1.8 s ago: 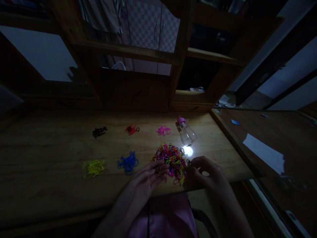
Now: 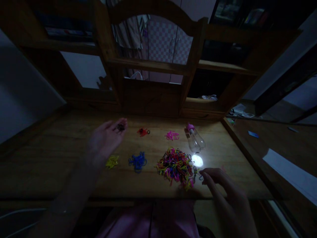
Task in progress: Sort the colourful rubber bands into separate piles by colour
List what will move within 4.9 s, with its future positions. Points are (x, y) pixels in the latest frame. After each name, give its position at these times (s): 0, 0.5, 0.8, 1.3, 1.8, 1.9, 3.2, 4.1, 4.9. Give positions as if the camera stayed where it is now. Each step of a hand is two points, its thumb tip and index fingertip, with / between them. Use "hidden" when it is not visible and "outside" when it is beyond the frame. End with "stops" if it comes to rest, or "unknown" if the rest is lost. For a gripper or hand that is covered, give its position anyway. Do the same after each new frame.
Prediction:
black rubber band: (148, 132) (148, 132) (148, 132) (148, 132) (148, 132) (148, 132) (127, 123) hidden hidden
dark rubber band: (202, 178) (193, 167) (194, 169) (201, 174) (201, 174) (201, 174) (203, 176) hidden (199, 176)
right hand: (208, 179)/(204, 178) (198, 166)/(196, 165) (199, 168)/(197, 166) (207, 175)/(204, 172) (207, 175)/(204, 172) (208, 175)/(205, 172) (211, 178)/(208, 176) (210, 178)/(206, 174) (207, 178)/(203, 175)

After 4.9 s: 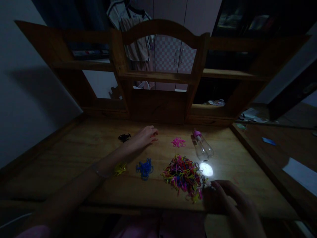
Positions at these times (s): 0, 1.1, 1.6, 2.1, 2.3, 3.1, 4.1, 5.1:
yellow rubber band: hidden hidden hidden hidden hidden hidden (172, 155) (167, 146)
left hand: (158, 138)/(158, 137) (168, 150)/(169, 152) (170, 153)/(170, 155) (171, 156)/(178, 154) (171, 157)/(178, 155) (169, 153)/(169, 155) (171, 155)/(176, 151) (167, 146)/(167, 145)
right hand: (217, 189)/(213, 186) (182, 156)/(179, 157) (183, 157)/(181, 155) (185, 147)/(184, 147) (182, 149)/(182, 149) (180, 150)/(181, 151) (175, 153)/(176, 153) (178, 153)/(175, 153)

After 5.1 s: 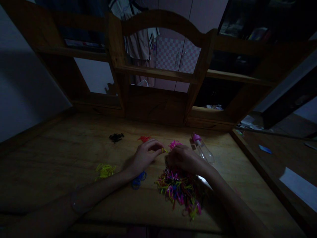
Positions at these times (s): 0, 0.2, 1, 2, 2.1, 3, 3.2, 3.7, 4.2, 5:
left hand: (163, 150)/(164, 149) (163, 150)/(164, 150) (161, 149)/(163, 147) (115, 169)/(126, 166) (101, 170)/(111, 169) (138, 173)/(146, 169) (161, 177)/(168, 175) (165, 176)/(168, 178) (160, 174)/(167, 175) (173, 172)/(176, 166)
right hand: (175, 159)/(171, 158) (176, 158)/(172, 157) (169, 159)/(163, 159) (121, 134)/(120, 134) (126, 132)/(126, 133) (192, 143)/(188, 143) (191, 143)/(187, 144) (188, 145)/(185, 146) (174, 169)/(168, 169) (176, 167)/(175, 163)

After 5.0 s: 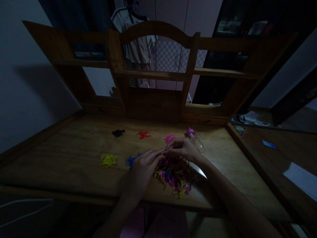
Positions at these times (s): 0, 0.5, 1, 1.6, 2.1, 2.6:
left hand: (163, 157)/(166, 152) (158, 149)/(159, 148) (162, 157)/(167, 155) (161, 157)/(163, 159) (131, 137)/(131, 137) (124, 129)/(128, 127)
right hand: (166, 152)/(166, 151) (169, 147)/(164, 147) (168, 154)/(166, 153) (167, 153)/(167, 153) (170, 153)/(169, 152) (169, 148)/(170, 148)

